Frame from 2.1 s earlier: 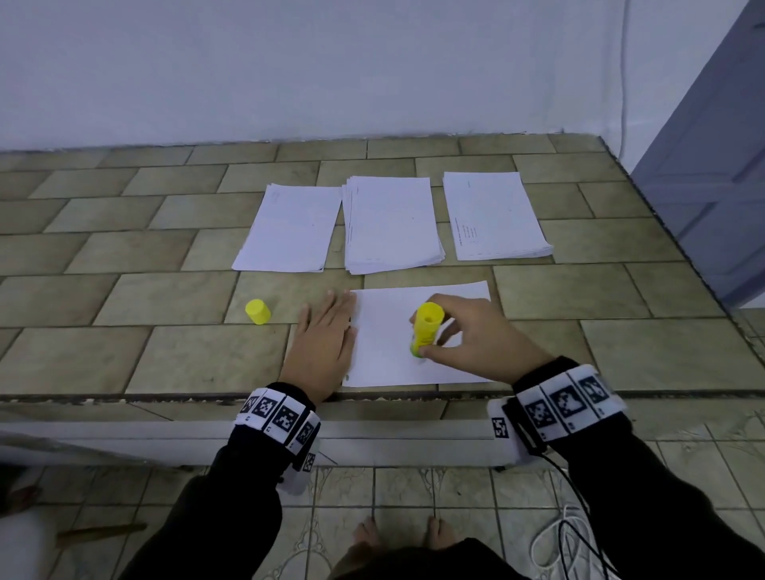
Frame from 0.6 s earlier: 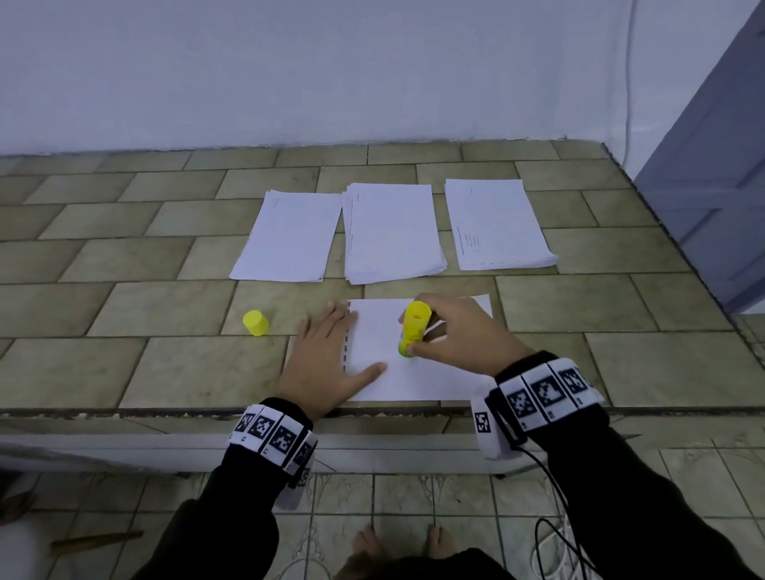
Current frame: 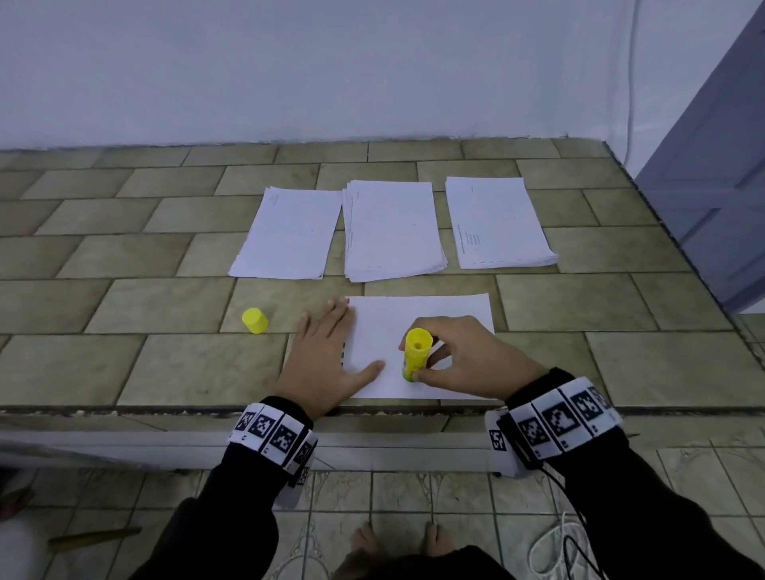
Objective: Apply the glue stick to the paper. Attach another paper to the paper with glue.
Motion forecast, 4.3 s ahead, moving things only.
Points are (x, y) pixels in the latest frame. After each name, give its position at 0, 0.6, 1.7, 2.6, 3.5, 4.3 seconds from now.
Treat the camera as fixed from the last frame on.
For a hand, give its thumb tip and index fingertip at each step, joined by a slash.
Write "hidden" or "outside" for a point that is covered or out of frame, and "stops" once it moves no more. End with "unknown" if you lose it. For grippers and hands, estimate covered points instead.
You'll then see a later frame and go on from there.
yellow glue stick: (416, 353) (407, 274) (472, 331) (504, 303) (555, 271) (556, 270)
right hand: (409, 370)/(408, 355) (406, 296)/(410, 280) (464, 351)/(463, 340) (509, 307)/(505, 290) (540, 282)/(565, 266) (467, 257)/(484, 256)

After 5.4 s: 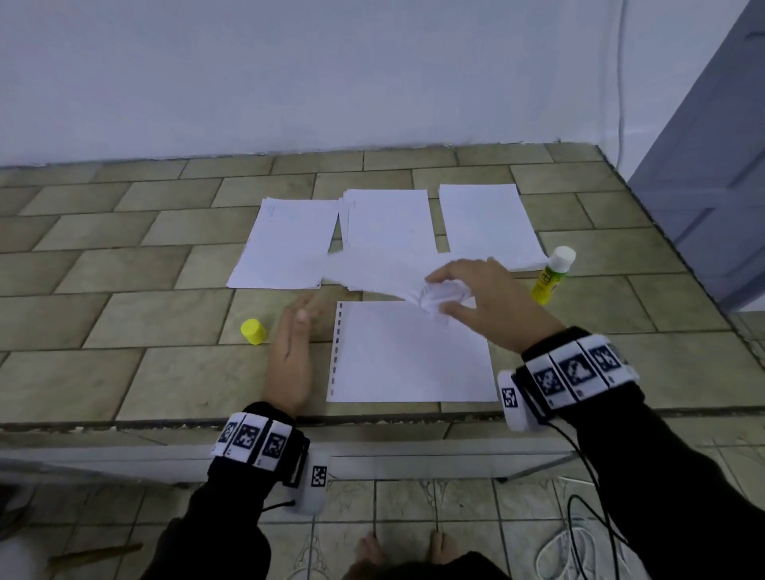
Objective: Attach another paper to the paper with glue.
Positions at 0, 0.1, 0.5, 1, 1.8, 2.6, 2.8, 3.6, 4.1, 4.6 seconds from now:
white sheet with printed text block: (394, 273) (390, 295) (403, 298) (411, 337) (411, 345) stops
left hand: (302, 304)/(316, 291) (291, 294)/(305, 282) (349, 323)/(352, 291) (350, 336)/(361, 327) (354, 353)/(356, 336) (354, 356)/(354, 339) (354, 355)/(355, 338) (367, 343)/(352, 310) stops
right hand: (441, 301)/(430, 281) (444, 316)/(432, 296) (469, 333)/(457, 300) (478, 349)/(473, 329) (478, 361)/(473, 341) (477, 362)/(472, 342) (477, 361)/(472, 341) (404, 349)/(406, 314) (448, 333)/(463, 298) (373, 360)/(387, 332)

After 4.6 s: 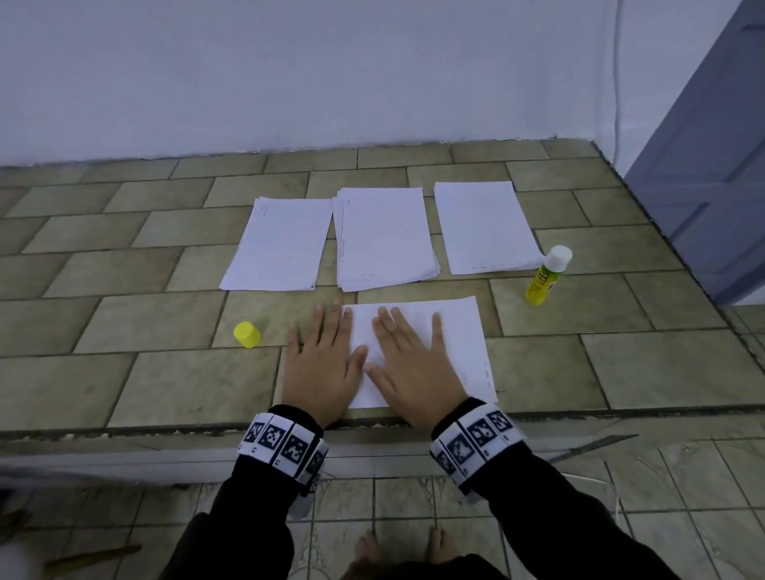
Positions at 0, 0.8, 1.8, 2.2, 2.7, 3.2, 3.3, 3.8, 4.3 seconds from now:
white sheet with printed text block: (409, 352) (409, 352) (409, 352) (408, 353) (393, 210) (375, 231) (375, 230) (370, 243) (370, 243)
left hand: (362, 345)/(348, 316) (362, 345)/(346, 312) (381, 354)/(341, 307) (378, 351)/(337, 304) (374, 347)/(340, 302) (372, 346)/(345, 308) (372, 346)/(345, 308) (371, 346)/(345, 307) (330, 279)/(318, 262)
right hand: (369, 362)/(383, 333) (386, 357)/(388, 313) (455, 317)/(451, 299) (465, 295)/(457, 294) (475, 214)/(468, 207) (417, 252)/(421, 241) (415, 260)/(423, 249) (387, 272)/(379, 270) (403, 258)/(390, 244)

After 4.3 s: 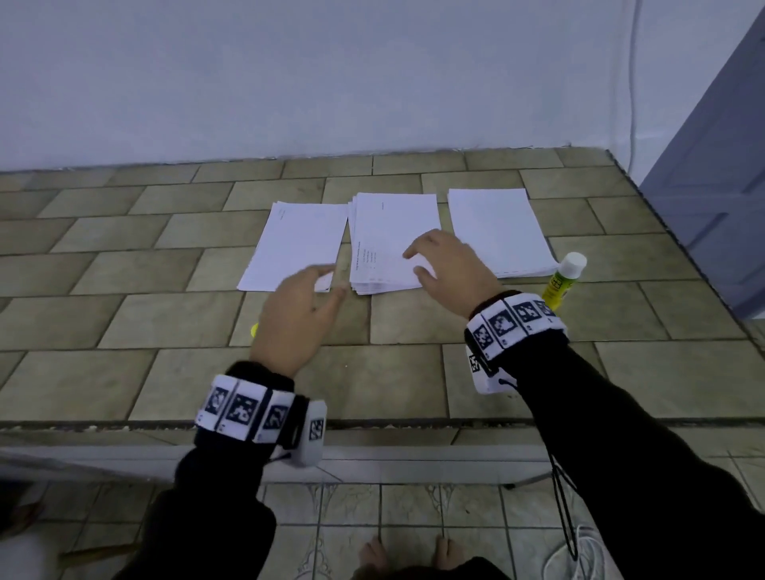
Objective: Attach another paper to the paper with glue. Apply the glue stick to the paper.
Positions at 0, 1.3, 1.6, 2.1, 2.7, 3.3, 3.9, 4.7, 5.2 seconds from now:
yellow glue stick: (563, 281) (559, 279) (556, 280) (525, 293) (421, 288) (357, 290) (479, 283) (365, 325) (489, 316)
white sheet with small corner text: (295, 244) (296, 197) (417, 243) (435, 355) (425, 371) stops
left hand: (346, 281)/(335, 264) (288, 211)/(270, 236) (391, 307)/(386, 273) (374, 397)/(399, 351) (382, 360)/(357, 313) (381, 360)/(352, 310) (380, 360)/(349, 310) (387, 368)/(356, 312) (384, 366)/(355, 311)
right hand: (417, 262)/(405, 249) (547, 271)/(559, 265) (548, 286)/(561, 268) (510, 294)/(522, 272) (410, 298)/(427, 271) (355, 306)/(360, 292) (469, 298)/(479, 290) (363, 338)/(370, 332) (478, 331)/(487, 333)

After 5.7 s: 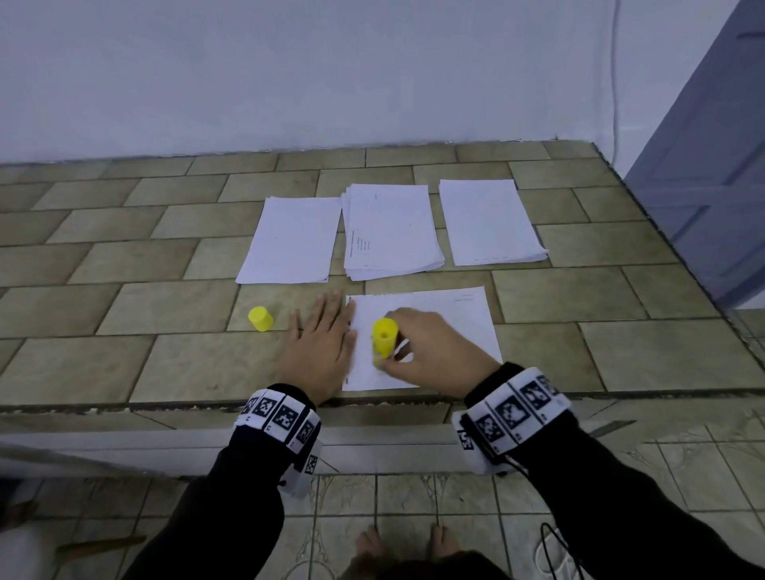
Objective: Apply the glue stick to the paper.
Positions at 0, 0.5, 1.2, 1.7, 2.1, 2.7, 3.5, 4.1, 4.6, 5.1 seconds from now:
yellow glue stick: (384, 341) (421, 346) (471, 335) (363, 342) (365, 283) (426, 341) (424, 286) (483, 332) (480, 271) (510, 306)
left hand: (352, 330)/(351, 297) (352, 330)/(352, 298) (352, 330)/(350, 298) (352, 333)/(351, 298) (350, 329)/(352, 298) (367, 333)/(352, 297) (380, 350)/(351, 296) (387, 353)/(350, 297) stops
right hand: (379, 357)/(385, 347) (411, 361)/(417, 353) (462, 353)/(466, 340) (360, 360)/(364, 348) (366, 303)/(371, 291) (419, 359)/(420, 348) (421, 300)/(427, 296) (473, 346)/(470, 335) (473, 287)/(479, 283) (509, 316)/(512, 304)

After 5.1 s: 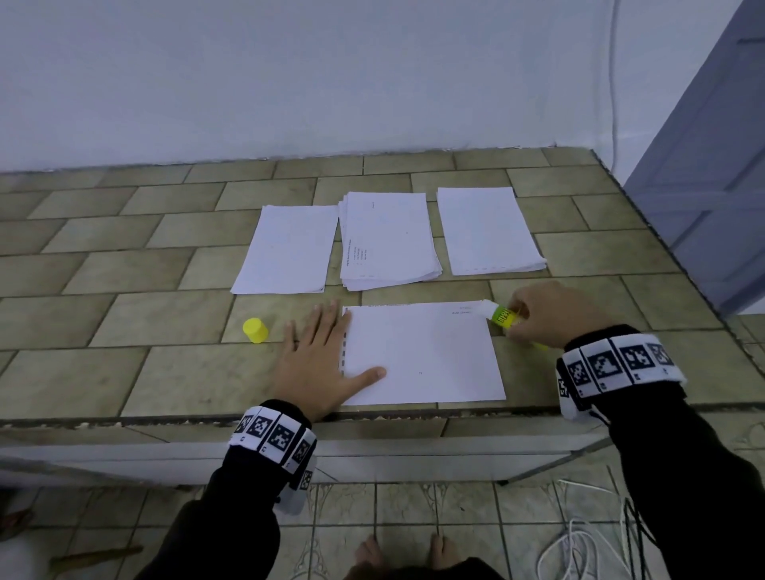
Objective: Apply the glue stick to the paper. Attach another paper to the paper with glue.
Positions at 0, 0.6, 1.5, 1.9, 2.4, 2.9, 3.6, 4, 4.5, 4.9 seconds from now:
yellow glue stick: (508, 318) (546, 274) stops
blank white sheet: (488, 230) (488, 230) (485, 223) (479, 222) (388, 248) (411, 300) (414, 347) stops
left hand: (383, 367)/(346, 307) (377, 363)/(343, 305) (368, 353)/(340, 305) (368, 353)/(340, 304) (326, 294)/(321, 283) (342, 329)/(354, 297) (354, 348)/(358, 334) (353, 354)/(356, 340) stops
right hand: (508, 327)/(510, 315) (538, 283)/(560, 268) (459, 266)/(479, 263) (470, 256)/(480, 247) (441, 295)/(432, 277) (470, 339)/(454, 315) (478, 354)/(471, 337) (477, 363)/(475, 345) (484, 372)/(478, 343) (484, 376)/(477, 344)

